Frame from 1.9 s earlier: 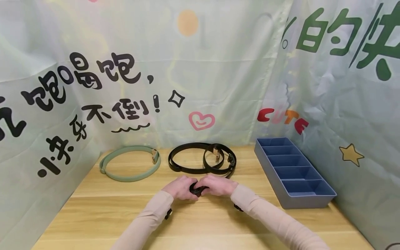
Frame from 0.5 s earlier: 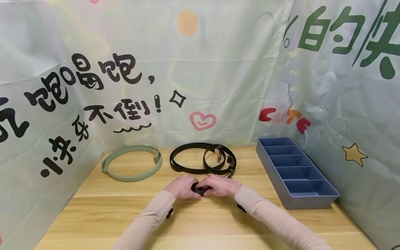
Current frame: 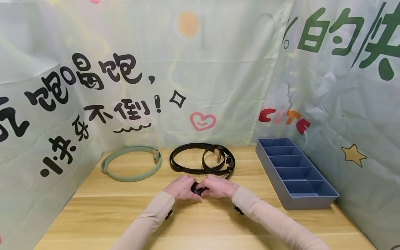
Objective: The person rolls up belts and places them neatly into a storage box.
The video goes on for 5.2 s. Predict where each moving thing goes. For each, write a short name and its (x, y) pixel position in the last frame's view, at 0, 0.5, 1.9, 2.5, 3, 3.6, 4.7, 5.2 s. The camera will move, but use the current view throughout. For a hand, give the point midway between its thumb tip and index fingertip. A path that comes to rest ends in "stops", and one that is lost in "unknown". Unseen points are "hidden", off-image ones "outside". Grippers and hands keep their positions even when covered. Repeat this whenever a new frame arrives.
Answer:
black belt with dark metal buckle: (198, 190) (198, 191) (198, 188) (200, 188) (200, 186) (202, 188) (204, 189) (205, 188)

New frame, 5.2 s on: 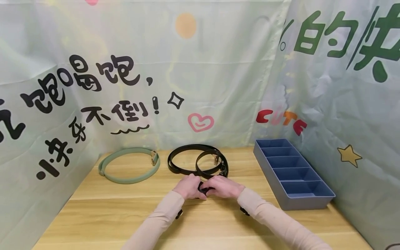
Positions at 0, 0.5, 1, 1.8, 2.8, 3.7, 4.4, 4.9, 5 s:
right hand: (206, 195) (205, 195) (206, 194) (207, 194) (214, 181) (230, 157) (229, 157) (228, 154) (228, 153)

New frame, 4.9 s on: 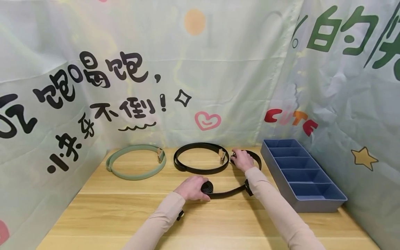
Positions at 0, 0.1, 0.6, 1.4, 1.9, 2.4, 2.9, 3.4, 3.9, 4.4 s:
right hand: (235, 154) (235, 153) (238, 157) (217, 189) (214, 196) (215, 198) (214, 200) (214, 199) stops

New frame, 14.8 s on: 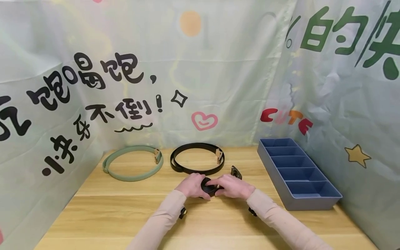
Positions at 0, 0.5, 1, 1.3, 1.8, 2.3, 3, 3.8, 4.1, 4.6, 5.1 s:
left hand: (211, 192) (212, 192) (213, 189) (214, 188) (212, 188) (216, 185) (217, 184) (214, 187) (214, 185) (215, 184) (217, 182)
right hand: (213, 192) (214, 190) (215, 190) (214, 190) (215, 190) (214, 190) (216, 188) (221, 185) stops

